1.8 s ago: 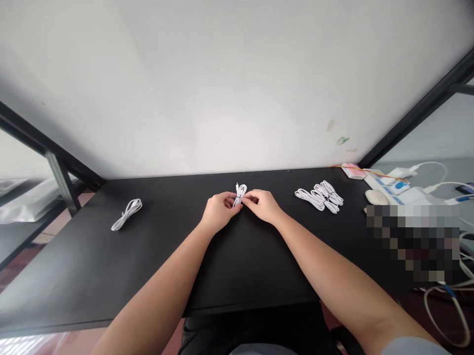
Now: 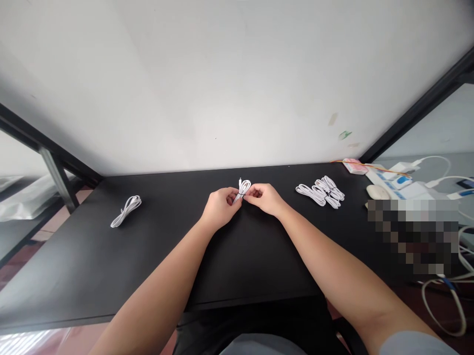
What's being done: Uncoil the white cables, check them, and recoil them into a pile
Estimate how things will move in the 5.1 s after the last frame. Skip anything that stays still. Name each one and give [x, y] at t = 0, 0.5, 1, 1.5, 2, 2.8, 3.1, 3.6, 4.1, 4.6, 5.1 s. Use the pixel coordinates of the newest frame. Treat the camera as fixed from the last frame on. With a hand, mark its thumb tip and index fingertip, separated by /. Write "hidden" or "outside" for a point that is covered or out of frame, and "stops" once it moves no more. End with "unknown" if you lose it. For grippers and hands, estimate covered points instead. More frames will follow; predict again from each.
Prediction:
white USB cable: [241, 192] [238, 191] [246, 197] [246, 201] [242, 189] [242, 195] stops
left hand: [242, 200]/[242, 197] [239, 200]/[237, 198] [245, 207]/[240, 192] [245, 205]/[241, 197] [243, 197]/[238, 188] [241, 192]/[238, 195] [243, 195]/[239, 196] [242, 194]/[239, 196] [241, 192]/[236, 195] [234, 185]/[229, 192] [225, 182]/[223, 189]
right hand: [245, 198]/[246, 198] [246, 198]/[245, 202] [252, 185]/[254, 187] [252, 189]/[250, 190] [248, 183]/[246, 187] [246, 191]/[241, 191] [243, 195]/[242, 194] [248, 191]/[243, 194] [244, 195]/[243, 191] [246, 199]/[245, 191] [248, 190]/[245, 182]

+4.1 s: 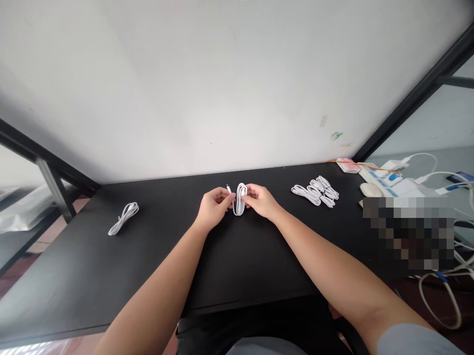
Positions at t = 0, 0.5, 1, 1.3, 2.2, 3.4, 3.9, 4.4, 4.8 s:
white USB cable: [240, 199] [241, 199] [239, 200] [241, 201] [225, 208] [231, 208] stops
left hand: [236, 194]/[232, 198] [229, 188]/[225, 195] [221, 185]/[219, 192] [217, 185]/[216, 192] [213, 185]/[212, 190] [233, 193]/[230, 200] stops
right hand: [240, 198]/[239, 194] [243, 201]/[241, 193] [244, 192]/[242, 185] [244, 193]/[245, 189] [238, 204]/[238, 203] [234, 212]/[241, 208] stops

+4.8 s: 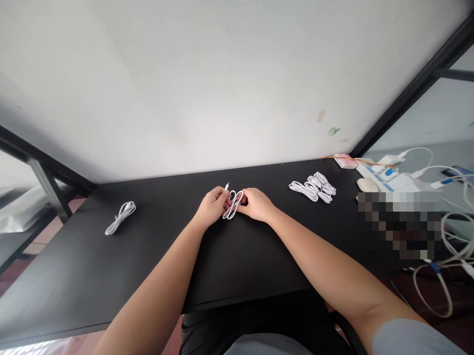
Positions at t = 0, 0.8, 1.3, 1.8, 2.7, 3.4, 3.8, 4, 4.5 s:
white USB cable: [233, 204] [234, 204] [238, 193] [226, 186] [234, 207] [236, 203] [236, 202] [237, 205] [236, 210]
left hand: [230, 191]/[230, 198] [232, 191]/[231, 199] [209, 182]/[212, 187] [115, 198]/[125, 192] [220, 183]/[222, 177] [229, 187]/[227, 189] [229, 187]/[225, 187] [224, 184]/[220, 182] [225, 185]/[226, 185]
right hand: [232, 209]/[241, 205] [235, 208]/[240, 202] [255, 173]/[252, 172] [297, 153]/[287, 156] [239, 188]/[236, 183] [239, 187]/[238, 188] [239, 188]/[237, 189] [240, 187]/[239, 185] [244, 179]/[235, 186]

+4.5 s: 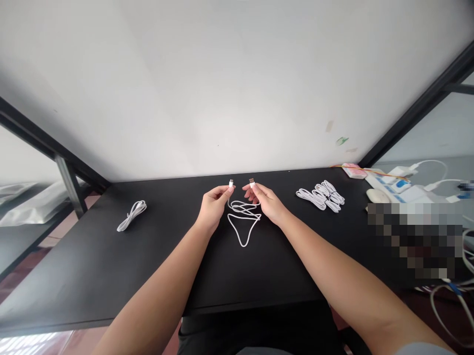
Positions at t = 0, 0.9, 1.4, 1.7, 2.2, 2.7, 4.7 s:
white USB cable: [244, 214] [241, 211] [244, 207] [245, 207] [245, 207] [245, 207] [248, 187]
left hand: [234, 188]/[234, 189] [237, 193]/[233, 194] [238, 195]/[237, 194] [238, 196]/[240, 193] [239, 196]/[242, 192] [239, 194]/[241, 191] [211, 185]/[215, 192]
right hand: [253, 183]/[243, 190] [249, 192]/[245, 189] [250, 195]/[248, 191] [250, 196]/[247, 192] [249, 196]/[247, 191] [249, 195]/[247, 190] [282, 174]/[280, 179]

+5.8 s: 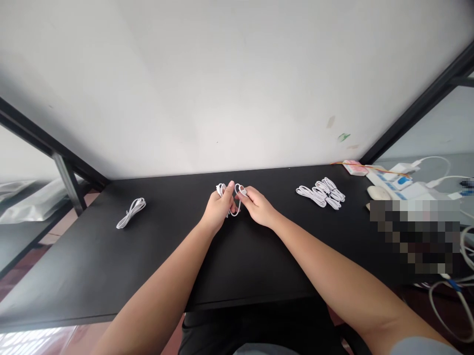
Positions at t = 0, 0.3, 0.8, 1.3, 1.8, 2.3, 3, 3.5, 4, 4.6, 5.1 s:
white USB cable: [230, 196] [234, 197] [218, 194] [213, 191] [220, 187] [227, 187] [229, 188] [233, 191] [234, 190] [242, 192] [241, 194]
black twist tie: [249, 198] [249, 198] [249, 198] [249, 198] [249, 198] [250, 199] [247, 203] [245, 199] [242, 191] [242, 193] [242, 195]
left hand: [234, 183]/[230, 203] [251, 199]/[244, 198] [230, 183]/[232, 194] [230, 183]/[221, 192] [227, 182]/[225, 195] [233, 186]/[233, 199] [235, 187]/[233, 200] [235, 194]/[230, 204] [236, 197]/[235, 205] [240, 198]/[244, 207] [244, 202]/[242, 211]
right hand: [239, 193]/[239, 201] [240, 194]/[234, 199] [240, 202]/[235, 202] [250, 197]/[250, 197] [250, 197]/[248, 197] [252, 197]/[250, 200] [249, 202]/[248, 201] [246, 199]/[248, 201] [244, 191]/[244, 189] [241, 193]/[240, 193] [243, 192]/[245, 195]

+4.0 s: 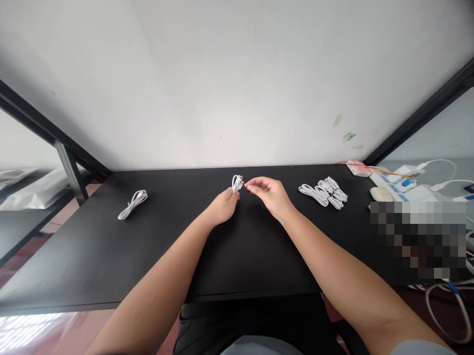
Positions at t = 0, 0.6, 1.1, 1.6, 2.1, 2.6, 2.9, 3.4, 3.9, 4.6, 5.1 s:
white USB cable: [236, 185] [244, 188] [243, 189] [247, 186] [246, 189] [245, 187] [244, 187] [245, 186] [242, 185] [244, 183] [245, 185]
left hand: [239, 193]/[237, 200] [242, 193]/[246, 203] [246, 198]/[244, 207] [242, 192]/[244, 205] [244, 187]/[243, 204] [242, 191]/[241, 203] [247, 192]/[244, 203] [243, 184]/[246, 197] [241, 179]/[242, 196] stops
right hand: [247, 186]/[247, 185] [244, 189]/[242, 189] [245, 188]/[247, 190] [247, 189]/[250, 197] [248, 191]/[253, 200] [248, 188]/[250, 193] [247, 189]/[250, 195] [249, 192]/[249, 198] [243, 192]/[242, 191] [246, 189]/[245, 190] [242, 191]/[242, 187]

